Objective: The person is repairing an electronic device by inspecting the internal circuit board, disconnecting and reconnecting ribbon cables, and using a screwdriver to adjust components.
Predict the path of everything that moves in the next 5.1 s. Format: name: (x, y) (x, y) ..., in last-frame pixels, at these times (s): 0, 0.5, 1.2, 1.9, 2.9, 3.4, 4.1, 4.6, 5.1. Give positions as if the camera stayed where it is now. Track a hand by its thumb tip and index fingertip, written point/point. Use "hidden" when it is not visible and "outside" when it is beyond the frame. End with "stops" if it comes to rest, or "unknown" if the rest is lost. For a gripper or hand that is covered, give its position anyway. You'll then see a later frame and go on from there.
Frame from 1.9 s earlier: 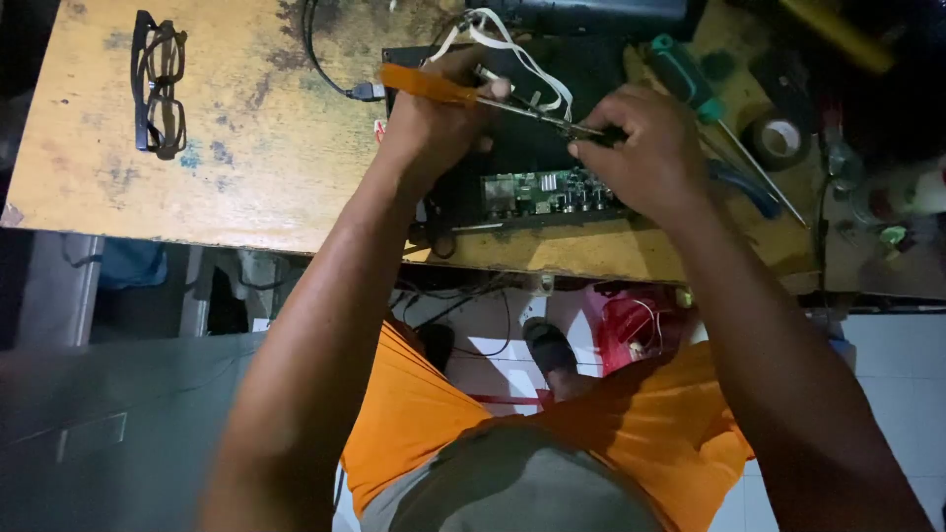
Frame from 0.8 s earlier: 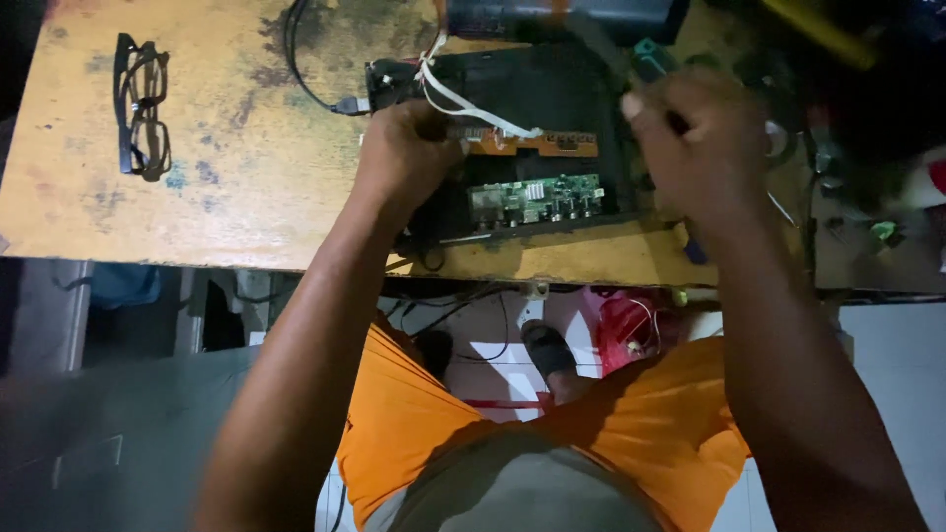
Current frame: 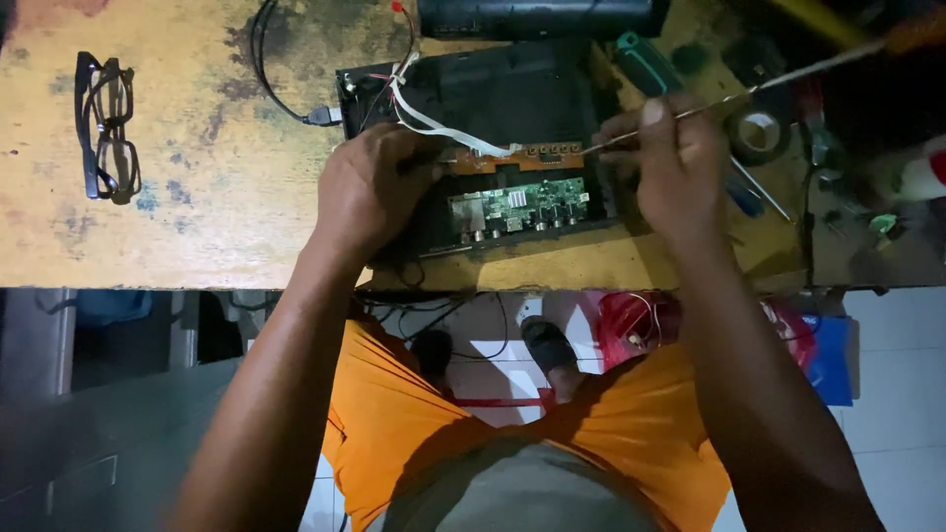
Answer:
long screwdriver with orange handle: (783, 78) (531, 61) (778, 84) (732, 112) (507, 51) (532, 40) (473, 56) (462, 89) (496, 78)
narrow orange circuit board: (506, 158) (509, 159) (509, 155) (506, 160) (492, 151) (483, 146) (460, 156) (462, 159) (468, 157)
white ribbon cables: (432, 124) (435, 128) (437, 124) (442, 118) (483, 69) (438, 95) (434, 68) (432, 74) (437, 84)
left hand: (438, 167)/(425, 157) (441, 159)/(442, 144) (437, 161)/(420, 164) (434, 161)/(436, 136) (430, 167)/(432, 143) (436, 166)/(435, 151) (434, 162)/(441, 147) (434, 168)/(434, 169) (465, 162)/(436, 156)
right hand: (649, 105)/(628, 112) (586, 139)/(586, 138) (706, 72)/(640, 108) (592, 133)/(578, 129) (512, 101)/(524, 104) (533, 78)/(521, 76) (454, 61)/(461, 69) (447, 60)/(455, 61) (494, 49)/(498, 59)

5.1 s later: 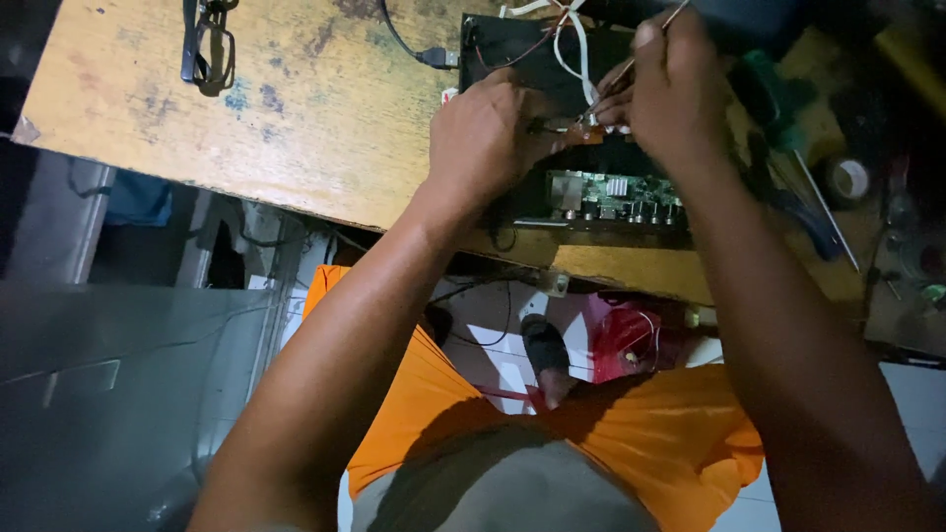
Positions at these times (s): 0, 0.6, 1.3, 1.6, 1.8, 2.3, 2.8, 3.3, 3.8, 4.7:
long screwdriver with orange handle: (636, 59) (639, 61) (639, 59) (656, 51) (655, 47) (668, 45) (673, 53) (707, 40) (728, 59) (726, 59)
white ribbon cables: (576, 50) (574, 56) (573, 57) (572, 55) (574, 54) (577, 64) (580, 71) (584, 69) (579, 57) (579, 55)
left hand: (582, 137)/(546, 125) (575, 132)/(546, 128) (565, 134)/(548, 121) (578, 132)/(547, 126) (575, 136)/(550, 115) (547, 133)/(543, 116) (546, 142)/(551, 126) (556, 144)/(551, 122) (540, 149)/(549, 103) (534, 138)/(528, 142)
right hand: (649, 28)/(642, 40) (652, 31)/(637, 47) (644, 37)/(635, 47) (648, 43)/(636, 50) (647, 38)/(635, 49) (651, 41)/(642, 47) (647, 60)/(635, 64) (660, 60)/(646, 68) (657, 85)/(648, 87) (660, 83)/(647, 86)

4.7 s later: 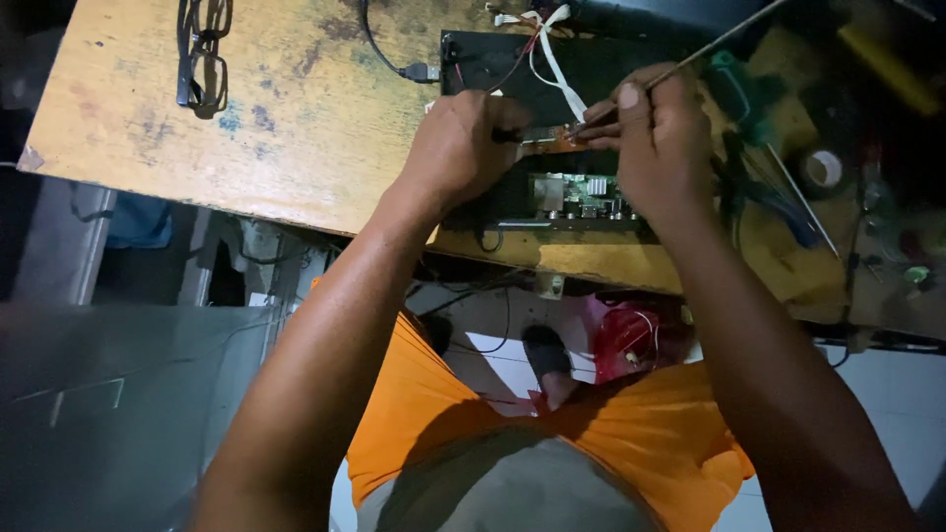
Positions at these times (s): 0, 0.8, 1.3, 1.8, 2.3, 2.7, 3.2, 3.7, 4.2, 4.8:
long screwdriver with orange handle: (687, 62) (705, 61) (706, 64) (709, 66) (694, 66) (717, 63) (640, 53) (651, 58) (630, 59) (585, 69)
left hand: (515, 145)/(510, 149) (528, 146)/(524, 119) (526, 141)/(526, 120) (525, 144)/(525, 125) (525, 146)/(526, 127) (527, 146)/(525, 124) (525, 151)/(522, 123) stops
right hand: (628, 88)/(617, 91) (632, 90)/(620, 92) (645, 91)/(635, 99) (635, 97)/(626, 99) (632, 93)/(623, 96) (630, 96)/(621, 103) (611, 71)/(603, 80) (622, 69)/(616, 76) (622, 51)/(617, 62) (583, 47)/(582, 54)

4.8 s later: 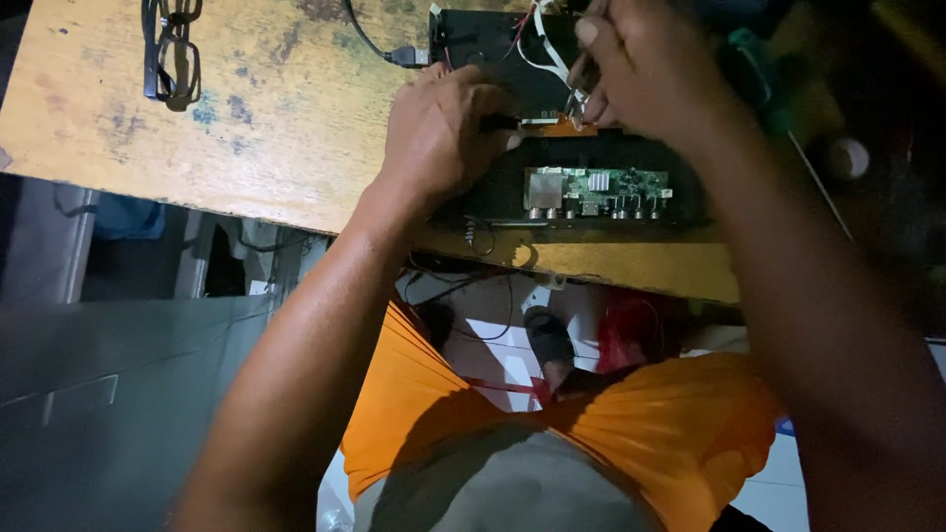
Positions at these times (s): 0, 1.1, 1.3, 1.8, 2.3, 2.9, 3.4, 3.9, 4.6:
long screwdriver with orange handle: (585, 52) (567, 62) (567, 63) (564, 65) (562, 72) (563, 55) (561, 49) (559, 31) outside
narrow orange circuit board: (565, 129) (585, 132) (585, 133) (587, 133) (590, 138) (587, 137) (586, 139) (589, 138) (590, 131)
white ribbon cables: (545, 50) (541, 65) (541, 65) (537, 68) (535, 75) (538, 70) (537, 65) (542, 67) (553, 55)
left hand: (520, 137)/(513, 109) (547, 128)/(525, 102) (538, 125)/(528, 100) (532, 123)/(520, 98) (534, 126)/(524, 102) (537, 126)/(527, 94) (534, 126)/(527, 97) (532, 129)/(525, 100) (517, 78)/(509, 75)
right hand: (584, 26)/(583, 35) (562, 5)/(556, 30) (559, 6)/(555, 33) (551, 10)/(549, 44) (540, 7)/(559, 82) (551, 13)/(537, 21) (549, 16)/(550, 39) (543, 13)/(549, 41) (585, 1)/(574, 22)

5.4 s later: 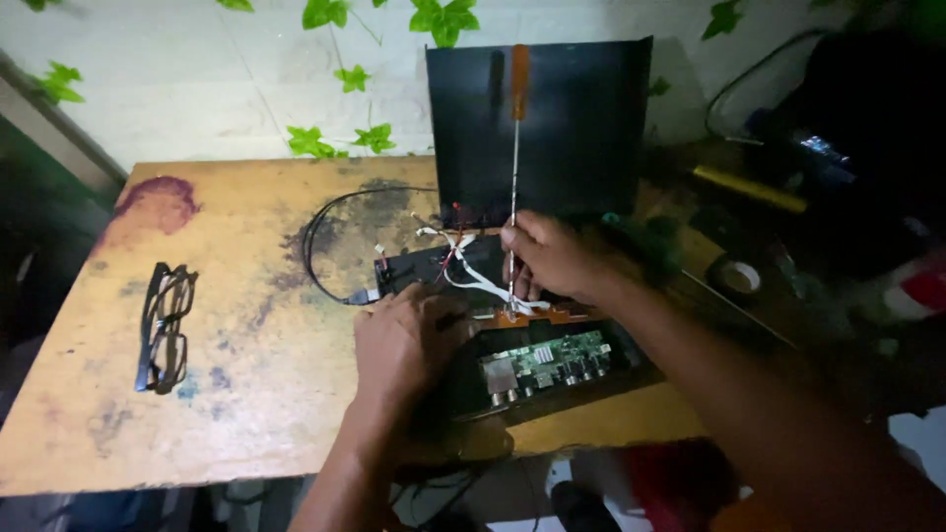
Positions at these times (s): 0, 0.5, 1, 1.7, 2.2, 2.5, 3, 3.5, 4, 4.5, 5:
long screwdriver with orange handle: (516, 170) (502, 205) (577, 166) (506, 215) (518, 230) (518, 218) (506, 222) (511, 223) (473, 231) (485, 237) (525, 201)
left hand: (455, 320)/(458, 310) (473, 334)/(460, 312) (447, 308)/(444, 290) (426, 296)/(423, 280) (445, 316)/(446, 310) (464, 327)/(446, 302) (470, 327)/(461, 314) (466, 329)/(458, 310) (470, 332)/(463, 314) stops
right hand: (503, 232)/(501, 247) (495, 236)/(496, 249) (550, 245)/(550, 246) (533, 297)/(534, 284) (540, 300)/(545, 290) (537, 289)/(539, 276) (539, 300)/(544, 289) (540, 301)/(547, 283) (531, 305)/(532, 292) (525, 295)/(528, 286) (533, 263)/(542, 259)

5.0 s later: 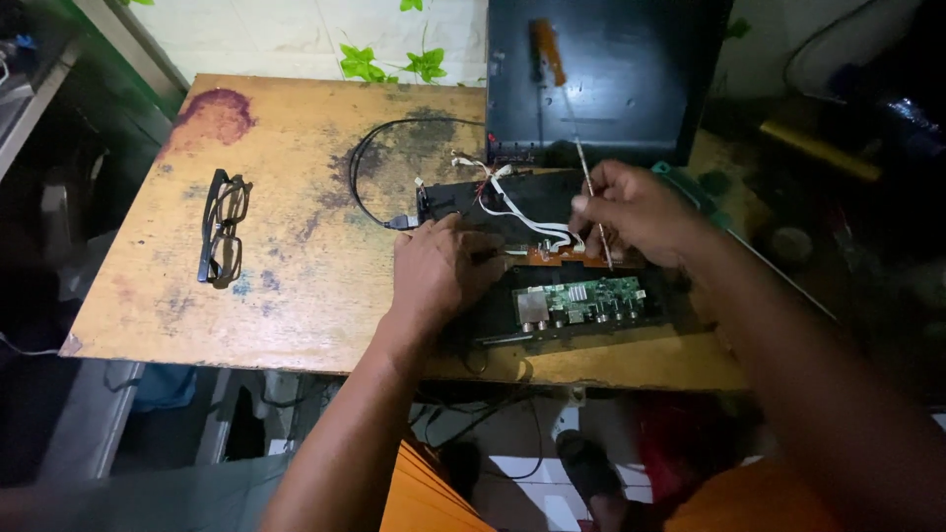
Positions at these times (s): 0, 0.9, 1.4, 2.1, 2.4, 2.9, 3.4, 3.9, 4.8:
long screwdriver with orange handle: (575, 136) (646, 118) (709, 119) (748, 140) (754, 132) (766, 151) (759, 141) (527, 188) (533, 178)
narrow orange circuit board: (559, 257) (575, 250) (586, 248) (587, 250) (550, 254) stops
white ribbon cables: (517, 214) (550, 226) (565, 234) (499, 184) (516, 213) stops
left hand: (501, 269)/(496, 253) (565, 247)/(548, 218) (569, 240)/(570, 232) (570, 238)/(563, 226) (511, 252)/(502, 243) (513, 264)/(513, 249) stops
right hand: (575, 202)/(584, 199) (585, 208)/(598, 204) (610, 230)/(626, 222) (606, 223)/(620, 218) (605, 218)/(614, 215) (622, 209)/(619, 209) (614, 210)/(614, 212) (588, 250)/(582, 221) (582, 236)/(577, 231)

